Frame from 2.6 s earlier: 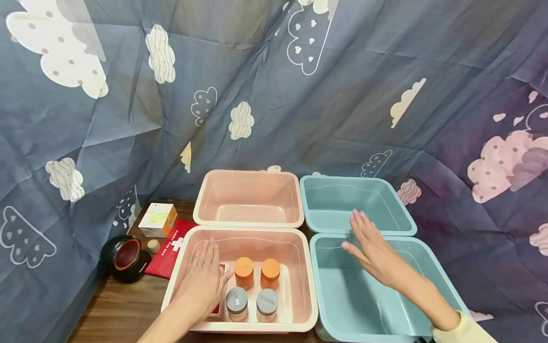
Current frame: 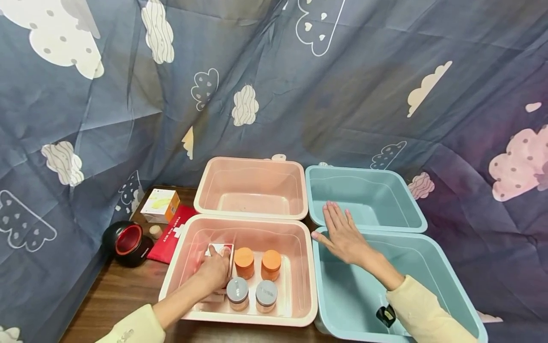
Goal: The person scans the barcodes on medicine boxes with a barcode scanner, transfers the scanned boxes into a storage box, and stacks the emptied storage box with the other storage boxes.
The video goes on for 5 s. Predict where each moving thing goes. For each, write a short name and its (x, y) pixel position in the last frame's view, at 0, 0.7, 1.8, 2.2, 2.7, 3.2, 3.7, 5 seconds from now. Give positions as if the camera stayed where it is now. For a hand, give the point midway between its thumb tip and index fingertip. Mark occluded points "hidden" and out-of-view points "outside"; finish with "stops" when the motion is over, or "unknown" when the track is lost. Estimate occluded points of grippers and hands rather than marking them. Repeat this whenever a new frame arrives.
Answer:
red and white medicine box: hidden (205, 244) (160, 247) (161, 246) (155, 242) (152, 234) (206, 183) (232, 187)

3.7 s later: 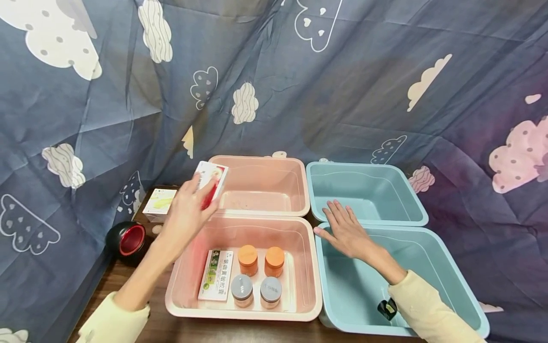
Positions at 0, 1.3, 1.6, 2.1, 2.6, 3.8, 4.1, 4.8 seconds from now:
red and white medicine box: (208, 183) (233, 185) (232, 188) (235, 201) stops
left hand: (224, 189) (250, 191) stops

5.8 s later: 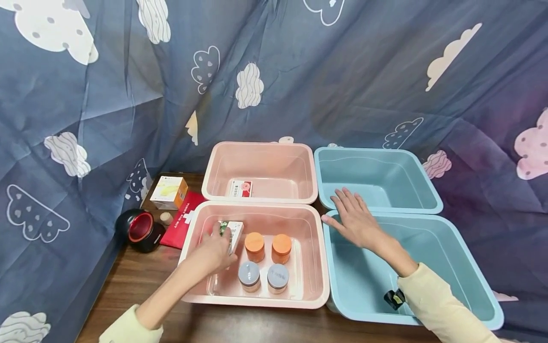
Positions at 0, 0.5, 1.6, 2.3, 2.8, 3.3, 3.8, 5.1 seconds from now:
green and white medicine box: (227, 240) (177, 222) (169, 229) (159, 226) (158, 222) (190, 174) (235, 173) (240, 188)
left hand: (240, 243) (193, 225) (179, 235) (173, 233) (172, 228) (209, 179) (251, 178) (259, 179)

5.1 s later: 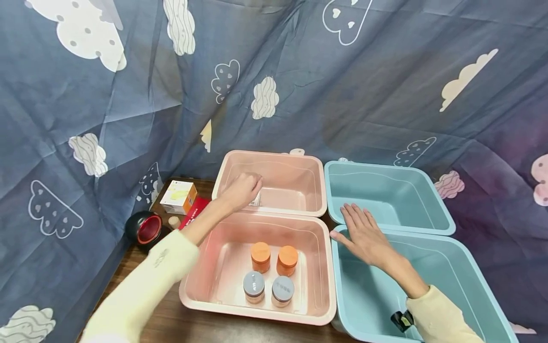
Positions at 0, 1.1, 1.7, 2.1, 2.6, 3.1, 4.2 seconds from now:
orange bottle: (260, 256) (260, 256) (253, 246) (229, 241) (168, 234) (154, 233) (158, 231)
left hand: (269, 188) (271, 253) (262, 240) (239, 239) (176, 228) (161, 224) (165, 218)

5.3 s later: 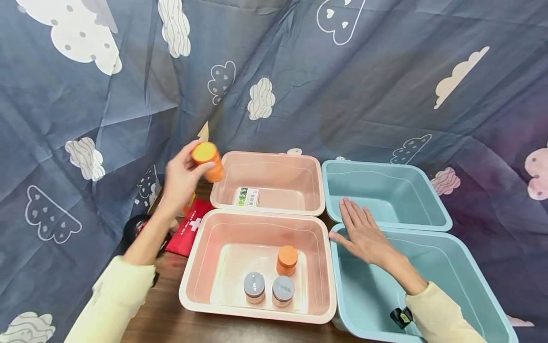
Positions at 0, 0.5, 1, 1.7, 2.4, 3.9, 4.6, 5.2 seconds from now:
orange bottle: (208, 161) (300, 162) (332, 167) (344, 180) (349, 187) (332, 191) stops
white bottle with gray cap: (254, 287) (254, 287) (254, 287) (254, 287) (254, 287) (254, 287) (255, 290) (252, 271)
left hand: (220, 155) (313, 154) (347, 158) (357, 171) (358, 175) (276, 256) (268, 289) (266, 267)

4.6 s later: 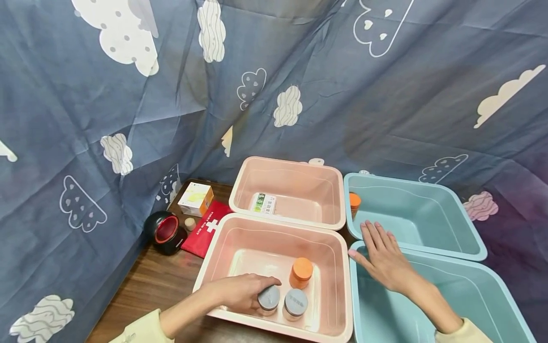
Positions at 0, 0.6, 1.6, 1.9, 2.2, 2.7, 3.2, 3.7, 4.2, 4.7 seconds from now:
white bottle with gray cap: (268, 299) (267, 280) (191, 219) (183, 226) (174, 229) (170, 231) (188, 231) (184, 233) (177, 231) (170, 233)
left hand: (281, 300) (281, 277) (204, 214) (192, 219) (185, 219) (179, 221) (198, 223) (194, 224) (190, 221) (184, 221)

